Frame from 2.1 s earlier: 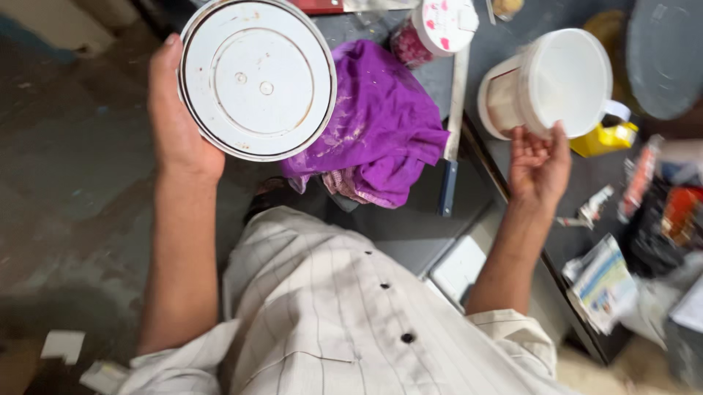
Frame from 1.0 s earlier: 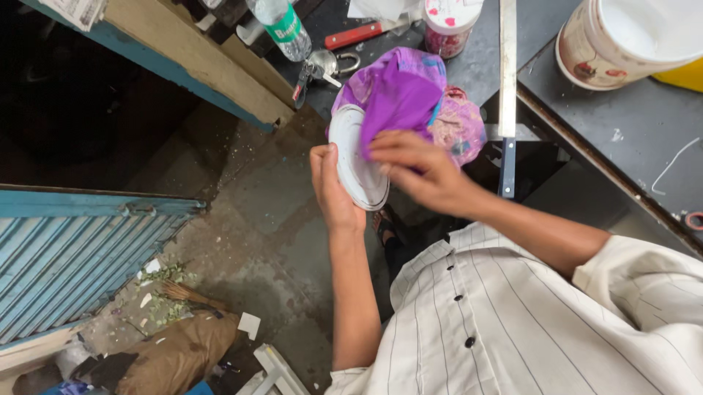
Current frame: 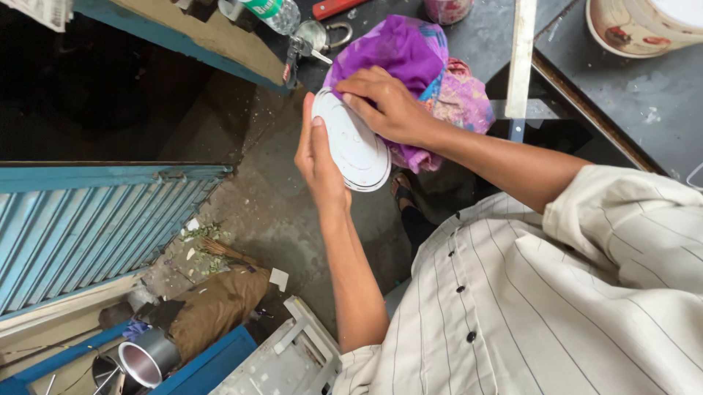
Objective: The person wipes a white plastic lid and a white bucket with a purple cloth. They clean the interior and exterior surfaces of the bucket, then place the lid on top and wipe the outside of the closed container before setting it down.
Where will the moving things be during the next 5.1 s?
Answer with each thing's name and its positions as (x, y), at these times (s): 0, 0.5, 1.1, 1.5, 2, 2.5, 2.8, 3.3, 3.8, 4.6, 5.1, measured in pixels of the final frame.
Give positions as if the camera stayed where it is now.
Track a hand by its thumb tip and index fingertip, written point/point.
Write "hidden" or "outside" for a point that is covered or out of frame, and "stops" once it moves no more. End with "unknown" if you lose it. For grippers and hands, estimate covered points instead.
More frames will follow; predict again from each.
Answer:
white round plastic lid: (351, 143) (309, 112) (326, 136) (331, 144) (332, 139) (328, 129) (337, 133) (342, 153) (360, 115) (332, 161) (324, 147)
purple cloth with blue floral print: (395, 71) (366, 89) (369, 82) (356, 104) (372, 106) (365, 97) (365, 86) (365, 93) (355, 105) (374, 111) (370, 131)
left hand: (317, 124)/(312, 98) (296, 126)/(295, 92) (293, 124)/(283, 94) (310, 119)/(297, 84) (328, 126)/(303, 83) (314, 110)/(310, 65) (335, 120)/(324, 70) (327, 119)/(330, 82) (382, 126)/(362, 81) (317, 150)/(306, 107) (303, 152)/(294, 115)
right hand: (351, 104)/(341, 91) (340, 173)/(318, 129) (349, 140)/(324, 109) (338, 131)/(327, 128) (338, 117)/(330, 96) (352, 132)/(345, 93) (348, 108)/(341, 84) (343, 119)/(327, 115) (361, 80)/(362, 53) (341, 125)/(337, 112) (361, 197)/(343, 178)

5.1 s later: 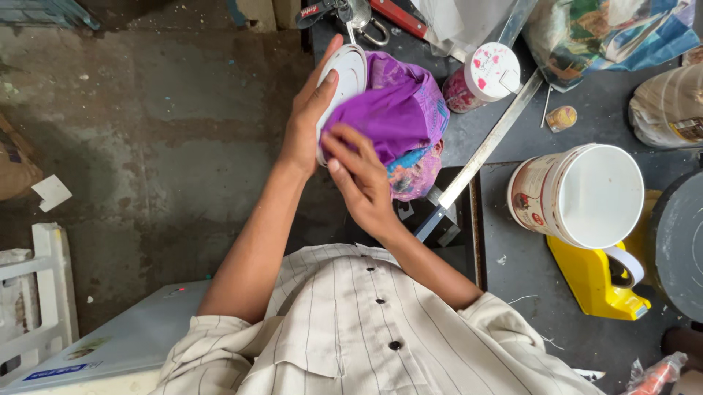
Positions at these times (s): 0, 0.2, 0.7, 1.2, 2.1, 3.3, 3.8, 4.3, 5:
white round plastic lid: (344, 93) (337, 89) (346, 98) (349, 77) (351, 78) (361, 53) (369, 79) (374, 101) (394, 153)
purple cloth with blue floral print: (390, 118) (400, 109) (393, 113) (390, 105) (383, 99) (453, 82) (457, 94) (473, 105) (448, 91)
left hand: (332, 79)/(340, 44) (336, 75)/(329, 32) (343, 96)/(340, 47) (343, 68)/(345, 27) (361, 64)/(361, 22) (287, 45)/outside (304, 39)/(343, 24) (303, 91)/(312, 108) (411, 155)/(384, 139)
right hand: (333, 162)/(331, 133) (339, 136)/(333, 102) (346, 114)/(344, 107) (343, 112)/(351, 126) (373, 77)/(363, 44) (379, 150)/(393, 124) (376, 172)/(372, 151) (444, 130)/(453, 116) (427, 167)/(423, 137)

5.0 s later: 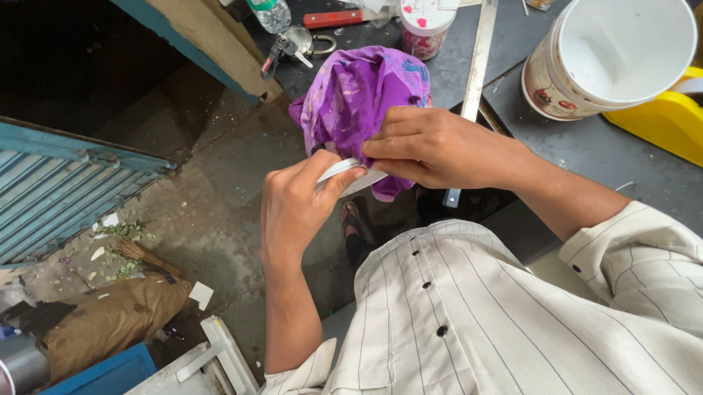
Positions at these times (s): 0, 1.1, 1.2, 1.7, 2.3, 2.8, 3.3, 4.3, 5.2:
white round plastic lid: (351, 176) (336, 171) (338, 170) (326, 194) (290, 148) (309, 142) (325, 183) (349, 138) (344, 96)
purple cloth with blue floral print: (362, 104) (358, 96) (352, 95) (348, 119) (380, 157) (349, 125) (383, 137) (416, 100) (411, 120)
left hand: (366, 169)/(337, 169) (283, 149)/(294, 162) (279, 148)/(294, 163) (357, 162)/(326, 160) (236, 146)/(266, 155) (221, 148)/(250, 86) (277, 161)/(304, 68) (287, 118)/(350, 71) (278, 115)/(306, 94)
right hand: (384, 172)/(364, 151) (405, 156)/(404, 164) (404, 159)/(400, 167) (395, 153)/(396, 154) (402, 103)/(402, 105) (357, 183)/(348, 155) (337, 217)/(331, 128) (354, 178)/(334, 98) (347, 216)/(328, 147)

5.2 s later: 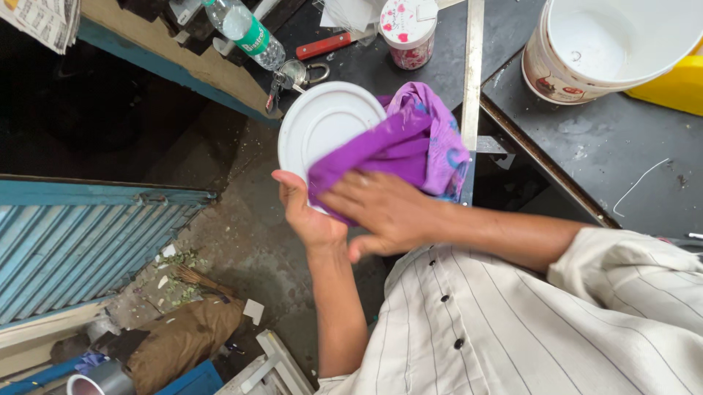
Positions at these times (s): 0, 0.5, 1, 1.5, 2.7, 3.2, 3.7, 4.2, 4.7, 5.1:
white round plastic lid: (330, 137) (327, 145) (328, 147) (334, 140) (335, 155) (357, 158) (360, 130) (336, 48) (338, 65) (338, 65)
purple cloth with blue floral print: (395, 148) (411, 140) (427, 153) (400, 142) (421, 151) (399, 161) (426, 130) (417, 143) (384, 152) (362, 162)
left hand: (271, 173)/(295, 143) (274, 199)/(290, 144) (307, 240)/(293, 169) (287, 216)/(291, 145) (322, 199)/(312, 150) (293, 177)/(326, 156) (298, 184)/(315, 140) (339, 100)/(314, 75) (328, 149)/(357, 118) (378, 188)/(379, 149)
right hand: (349, 255)/(324, 189) (353, 190)/(354, 145) (356, 163)/(352, 140) (325, 191)/(305, 179) (351, 130)/(351, 116) (372, 254)/(346, 226) (385, 129)/(382, 79) (482, 71)/(425, 75) (357, 226)/(326, 168) (356, 216)/(320, 156)

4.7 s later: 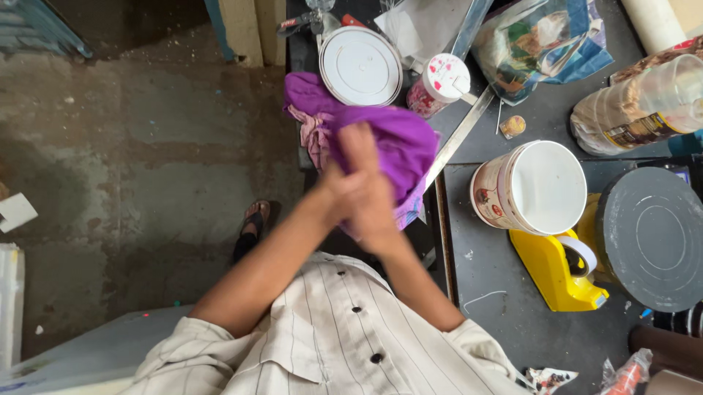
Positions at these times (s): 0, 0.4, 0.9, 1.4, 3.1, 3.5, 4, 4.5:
white plastic bucket: (529, 188) (529, 188) (529, 188) (529, 188) (417, 142) (208, 133) (267, 128) (315, 120)
purple cloth with blue floral print: (390, 154) (383, 146) (352, 125) (302, 130) (552, 302) stops
purple and faded pink cloth: (310, 112) (310, 112) (310, 112) (310, 112) hidden (377, 143) (441, 159) (439, 171)
left hand: (345, 115)/(377, 113) (392, 173)/(394, 147) (363, 159)/(348, 122) (248, 95)/(249, 92) (412, 142)/(414, 112) (183, 164)/(160, 152) (249, 142)/(223, 136) (323, 99)/(286, 109)
right hand: (349, 191)/(348, 126) (367, 180)/(360, 112) (430, 96)/(368, 60) (295, 223)/(299, 165) (583, 260)/(589, 262) (418, 159)/(421, 157) (505, 139)/(500, 141) (502, 154)/(496, 151)

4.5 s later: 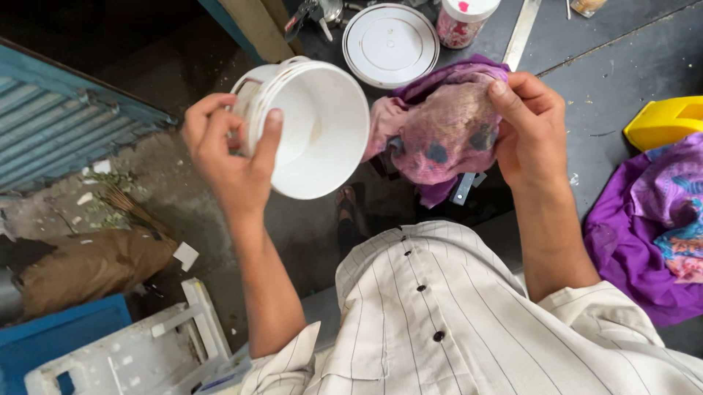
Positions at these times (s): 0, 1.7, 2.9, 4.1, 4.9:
white plastic bucket: (302, 128) (153, 186) (343, 117) (391, 125) (388, 100)
purple and faded pink cloth: (442, 129) (429, 170) (393, 117) (442, 148) (462, 114)
left hand: (277, 117)/(250, 141) (93, 179)/(78, 200) (338, 92)/(310, 98) (397, 146)/(406, 100) (415, 129)/(402, 74)
right hand: (502, 84)/(494, 83) (446, 157)/(453, 135) (350, 129)/(351, 122) (377, 155)/(368, 127) (400, 144)/(394, 133)

